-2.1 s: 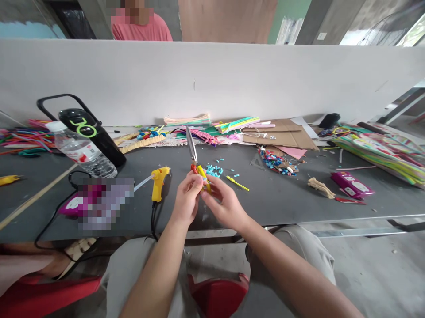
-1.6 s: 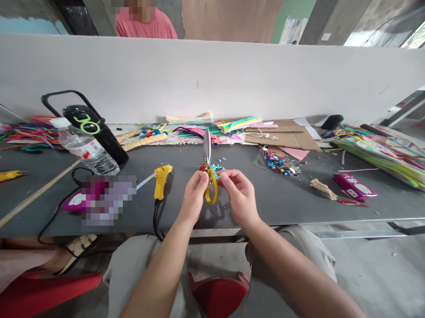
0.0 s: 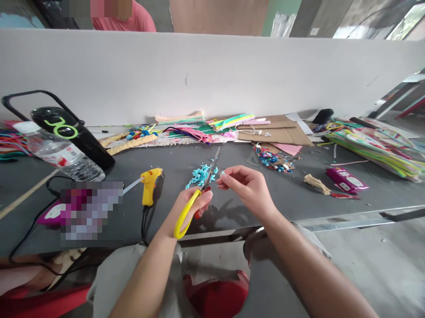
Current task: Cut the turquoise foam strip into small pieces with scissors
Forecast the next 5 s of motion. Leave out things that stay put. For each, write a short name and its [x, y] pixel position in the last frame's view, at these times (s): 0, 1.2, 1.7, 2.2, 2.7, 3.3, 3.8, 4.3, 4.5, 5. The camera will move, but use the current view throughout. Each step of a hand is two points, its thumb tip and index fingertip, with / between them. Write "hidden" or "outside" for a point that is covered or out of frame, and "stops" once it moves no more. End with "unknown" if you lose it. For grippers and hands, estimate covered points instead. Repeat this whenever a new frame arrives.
scissors with red and yellow handles: [205, 185] [218, 190] [192, 180] [187, 180] [184, 179] [185, 180] [179, 181] [183, 179] stops
small turquoise foam strip: [222, 174] hidden [218, 179] [211, 194] [211, 193] [212, 189] [210, 191] [209, 192] [210, 192] hidden
left hand: [212, 192]/[205, 206] [217, 212]/[210, 194] [209, 194]/[203, 188] [208, 193]/[199, 186] [206, 190]/[193, 185] [208, 191]/[195, 185] [202, 191]/[195, 185] [207, 190]/[195, 186] [207, 191]/[195, 187] [209, 190]/[194, 190]
right hand: [224, 175]/[223, 177] [232, 175]/[231, 174] [221, 181]/[221, 187] [213, 194]/[216, 202] [214, 192]/[217, 200] [215, 189]/[219, 198] [221, 185]/[216, 185] [213, 192]/[215, 197] [214, 192]/[215, 197] [209, 198]/[206, 195]

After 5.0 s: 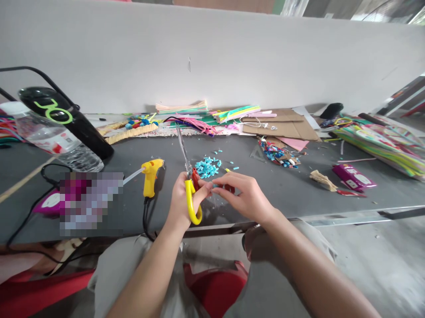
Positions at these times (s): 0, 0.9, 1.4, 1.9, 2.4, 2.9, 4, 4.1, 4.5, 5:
scissors with red and yellow handles: [189, 170] [190, 170] [184, 167] [194, 171] [196, 172] [195, 172] [222, 185] stops
small turquoise foam strip: hidden hidden [212, 182] [216, 188] [216, 189] [223, 171] hidden hidden hidden hidden
left hand: [215, 183]/[198, 182] [215, 185]/[199, 184] [208, 181]/[195, 180] [216, 187]/[198, 182] [216, 189]/[197, 182] [217, 188]/[198, 182] [230, 201]/[217, 191] [229, 200]/[217, 191] [224, 201]/[215, 191] [225, 202]/[215, 193]
right hand: [215, 191]/[211, 188] [217, 190]/[216, 193] [227, 184]/[225, 187] [219, 192]/[215, 191] [219, 192]/[217, 194] [225, 174]/[225, 179] [239, 164]/[235, 168] stops

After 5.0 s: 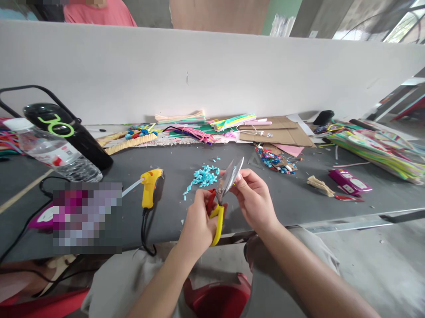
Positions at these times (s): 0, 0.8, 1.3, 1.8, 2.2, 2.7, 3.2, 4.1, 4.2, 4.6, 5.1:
left hand: [225, 211]/[215, 202] [229, 211]/[214, 205] [229, 210]/[215, 206] [230, 213]/[217, 206] [228, 213]/[216, 205] [225, 214]/[215, 206] [225, 212]/[214, 207] [232, 213]/[218, 213] [233, 212]/[219, 216] [238, 214]/[230, 210] [235, 212]/[227, 206]

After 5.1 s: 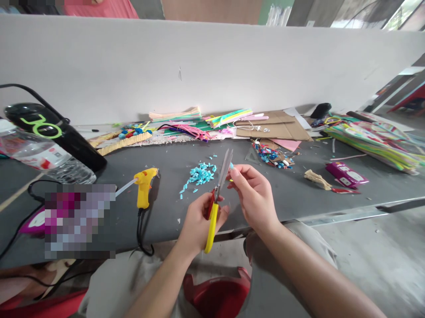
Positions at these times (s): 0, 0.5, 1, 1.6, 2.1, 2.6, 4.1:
scissors with red and yellow handles: [216, 193] [201, 192] [189, 188] [179, 184] [177, 184] [182, 185] [221, 190]
small turquoise foam strip: [231, 165] [227, 168] [210, 190] [204, 190] [203, 189] [206, 194] hidden
left hand: [231, 209]/[223, 203] [219, 199]/[216, 198] [211, 197]/[206, 197] [201, 191]/[198, 200] [199, 190]/[197, 199] [203, 192]/[201, 201] [224, 215]/[218, 208]
right hand: [234, 171]/[230, 174] [232, 170]/[228, 180] [213, 183]/[216, 199] [213, 197]/[211, 190] [212, 197]/[209, 197] [207, 198]/[207, 195] [230, 171]/[231, 178]

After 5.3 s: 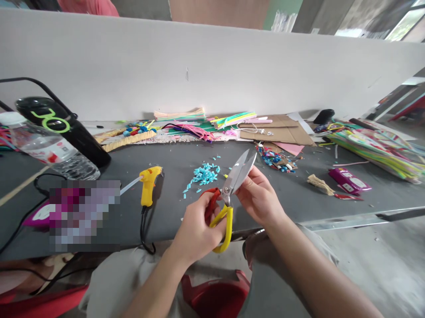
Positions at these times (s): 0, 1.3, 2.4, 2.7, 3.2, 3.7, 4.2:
scissors with red and yellow handles: [226, 193] [225, 193] [226, 193] [226, 195] [212, 191] [217, 193] [212, 192]
left hand: [230, 218]/[223, 209] [230, 215]/[223, 210] [230, 213]/[224, 211] [229, 214]/[223, 214] [230, 206]/[222, 200] [232, 215]/[219, 204] [225, 206]/[220, 204]
right hand: [240, 174]/[239, 176] [239, 176]/[238, 176] [238, 175]/[238, 176] [239, 175]/[238, 177] [239, 173]/[237, 179] [240, 181]/[240, 188] [237, 175]/[235, 187]

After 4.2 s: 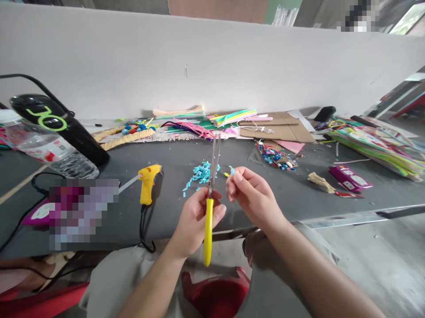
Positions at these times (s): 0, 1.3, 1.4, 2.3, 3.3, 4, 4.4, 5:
scissors with red and yellow handles: [211, 190] [188, 184] [187, 183] [190, 184] [227, 196] stops
small turquoise foam strip: [232, 170] hidden hidden [214, 185] hidden hidden hidden hidden
left hand: [224, 204]/[219, 202] [208, 191]/[208, 201] [207, 192]/[208, 201] [214, 198]/[208, 193] [234, 223]/[226, 210] [226, 221]/[226, 210] stops
right hand: [236, 173]/[235, 185] [213, 199]/[212, 203] [213, 199]/[211, 201] [217, 191]/[217, 196] [241, 177]/[239, 179] [243, 177]/[240, 182] stops

